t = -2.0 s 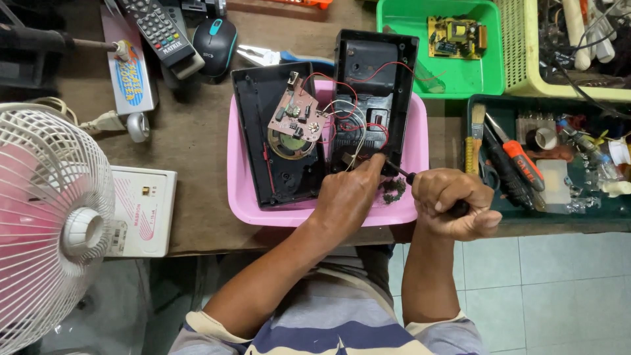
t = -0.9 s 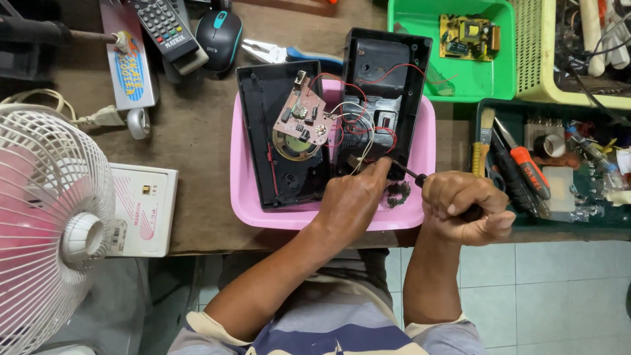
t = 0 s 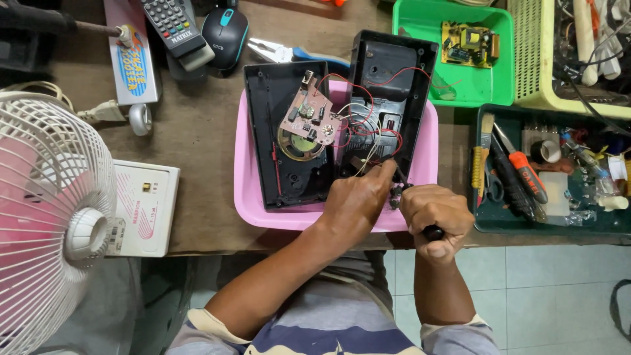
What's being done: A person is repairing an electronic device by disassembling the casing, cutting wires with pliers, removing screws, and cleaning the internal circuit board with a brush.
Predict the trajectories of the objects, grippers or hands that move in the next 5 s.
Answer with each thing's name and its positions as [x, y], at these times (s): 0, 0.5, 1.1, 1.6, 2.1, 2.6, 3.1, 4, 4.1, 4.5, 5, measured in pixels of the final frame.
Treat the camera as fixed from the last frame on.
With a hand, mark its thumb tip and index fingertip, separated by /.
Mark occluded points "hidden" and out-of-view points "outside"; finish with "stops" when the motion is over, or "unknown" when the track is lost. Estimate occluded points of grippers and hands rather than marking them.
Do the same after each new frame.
black-handled screwdriver: [412, 197] [413, 176] [414, 167] [447, 172] [453, 173] [469, 197] [439, 190] [488, 194] [492, 194] [487, 193] [445, 157]
brown and green radio circuit board: [311, 114] [311, 114] [311, 114] [311, 114] [311, 114] [311, 114] [311, 114] [311, 114] [311, 114] [311, 114] [331, 127]
left hand: [384, 185]/[385, 178] [377, 183]/[385, 175] [378, 187]/[391, 182] [305, 205]/[301, 196] [265, 181]/[258, 169] [258, 182]/[250, 165] [257, 181]/[251, 166] [256, 181]/[251, 166] [256, 181]/[251, 166] [259, 180]/[252, 166] [352, 150]/[329, 85]
right hand: [430, 254]/[410, 236] [442, 191]/[429, 211] [436, 160]/[428, 181] [467, 149]/[465, 159] [457, 172]/[485, 168] [489, 203]/[509, 199] [436, 198]/[461, 190] [506, 204]/[521, 205] [507, 203]/[523, 204] [505, 202]/[523, 203] [416, 151]/[423, 123]

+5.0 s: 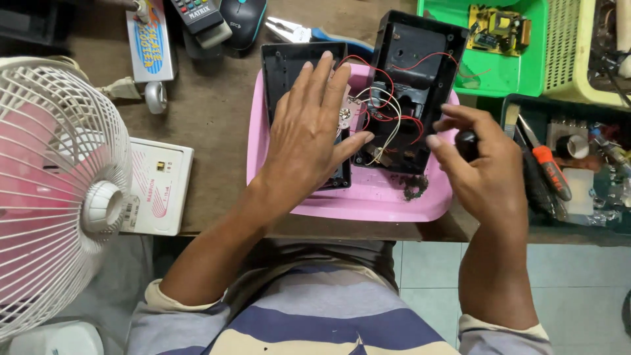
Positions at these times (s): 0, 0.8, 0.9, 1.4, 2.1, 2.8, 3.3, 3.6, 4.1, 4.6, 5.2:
black-handled screwdriver: [465, 145] [441, 142] [442, 142] [441, 143] [442, 144] [479, 153] [445, 156] [489, 155] [415, 183] [401, 164] [408, 159]
brown and green radio circuit board: [347, 110] [330, 100] [331, 99] [315, 89] [304, 90] stops
left hand: [367, 136]/[347, 66] [342, 115]/[329, 65] [343, 118]/[331, 67] [395, 128]/[414, 112] [368, 124]/[370, 126] [366, 127]/[382, 124] [365, 142]/[374, 129] [365, 149]/[368, 142] [355, 162]/[357, 161] [359, 173]/[357, 169] [357, 176]/[361, 169]
right hand: [435, 138]/[444, 109] [424, 139]/[427, 138] [424, 139]/[427, 137] [424, 137]/[427, 132] [425, 138]/[428, 135] [452, 145]/[461, 130] [423, 149]/[426, 137] [462, 140]/[474, 128] [396, 179]/[401, 164] [387, 155]/[389, 148] [395, 148]/[396, 145]

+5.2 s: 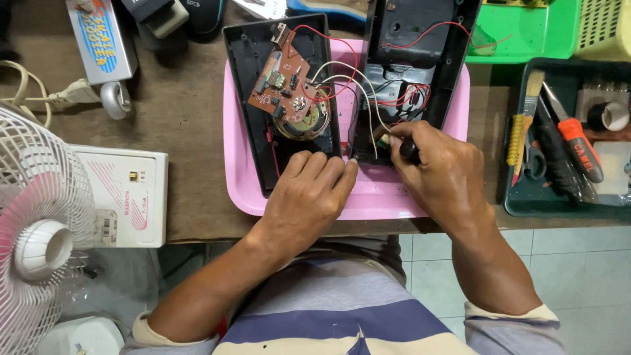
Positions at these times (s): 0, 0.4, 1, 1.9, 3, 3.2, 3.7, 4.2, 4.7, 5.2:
black-handled screwdriver: [408, 151] [486, 155] [594, 209] [525, 183] [483, 188] [482, 182] [485, 171] [482, 163] [478, 155] [476, 145]
left hand: [349, 175]/[354, 166] [336, 171]/[338, 173] [237, 174]/[225, 156] [232, 168]/[221, 145] [253, 158]/[216, 126] [312, 143]/[243, 62] [317, 126]/[265, 39] [315, 131]/[268, 45] [319, 139]/[259, 46] [315, 135]/[252, 47]
right hand: [393, 138]/[395, 135] [451, 139]/[458, 134] outside [561, 183]/[543, 168] [476, 182]/[495, 174] [476, 180]/[494, 173] [476, 178]/[499, 173] [478, 178]/[491, 161] [478, 176]/[488, 154] [475, 179]/[482, 152]

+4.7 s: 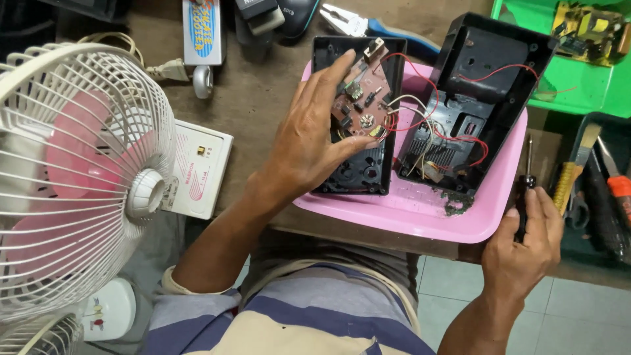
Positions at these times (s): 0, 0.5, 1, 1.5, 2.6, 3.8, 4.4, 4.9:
brown and green radio circuit board: [362, 94] [361, 93] [387, 134] [389, 154] [376, 160] [383, 163] [391, 165] [392, 165]
left hand: [376, 146]/[348, 53] [376, 142]/[345, 53] [399, 178]/[370, 114] [400, 201]/[374, 136] [373, 175]/[368, 136] [378, 177]/[379, 141] [361, 163]/[379, 147] [363, 164]/[380, 146]
right hand: [519, 211]/[533, 191] [515, 214]/[526, 189] [448, 210]/[447, 193] [412, 175]/[418, 149] [438, 183]/[444, 163] [454, 108]/[434, 105] [405, 199]/[417, 173] [403, 199]/[416, 179]

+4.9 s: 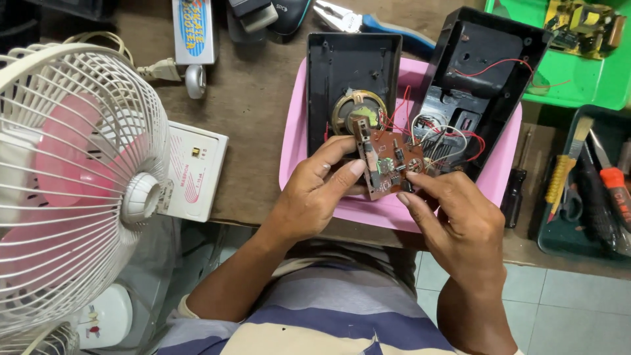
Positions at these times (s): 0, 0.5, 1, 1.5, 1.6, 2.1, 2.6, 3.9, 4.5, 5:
brown and green radio circuit board: [389, 163] [386, 163] [389, 162] [386, 162] [386, 162] [383, 158] [372, 153] [363, 140] stops
wooden paintbrush with red tip: hidden hidden hidden hidden hidden hidden hidden outside [505, 186] [465, 193]
left hand: [360, 162]/[377, 143] [361, 163]/[375, 145] [366, 168]/[378, 151] [361, 164]/[374, 146] [361, 164]/[376, 147] [357, 161]/[369, 142] [345, 148]/[356, 128] [336, 132]/[357, 109] [336, 132]/[359, 108] [342, 133]/[363, 109]
right hand: [401, 196]/[413, 176] [404, 195]/[411, 176] [395, 193]/[397, 177] [380, 210]/[388, 182] [384, 204]/[389, 187] [400, 232]/[408, 224] outside outside [529, 289]/[528, 182] [452, 206]/[455, 184]

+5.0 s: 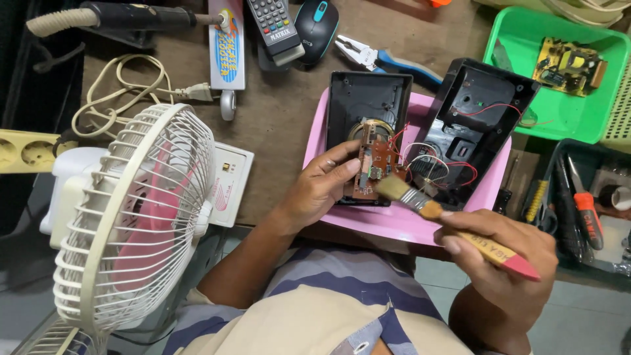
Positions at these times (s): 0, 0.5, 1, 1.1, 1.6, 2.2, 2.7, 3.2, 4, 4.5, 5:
brown and green radio circuit board: [376, 166] [376, 164] [381, 168] [379, 169] [383, 170] [381, 168] [389, 162] [402, 153] [413, 148] [396, 129] [405, 142]
wooden paintbrush with red tip: [454, 225] [461, 228] [472, 207] [442, 215] [475, 210] [469, 265] [419, 208] [474, 186] [485, 160] [531, 202] [536, 181]
left hand: [357, 164]/[374, 142] [356, 163]/[374, 142] [358, 165]/[374, 144] [357, 166]/[375, 145] [359, 166]/[377, 144] [359, 164]/[374, 144] [375, 165]/[377, 131] [369, 171]/[367, 143] [409, 151]/[416, 131] [384, 123]/[385, 97] [396, 147]/[402, 125]
right hand: [443, 235]/[447, 217] [447, 229]/[452, 221] [463, 208]/[472, 201] [433, 222]/[437, 216] [466, 216]/[477, 204] [456, 263]/[455, 268] [398, 199]/[409, 175] [437, 169]/[435, 154] [451, 146]/[444, 128] [596, 211]/[528, 182] [547, 191]/[545, 171]

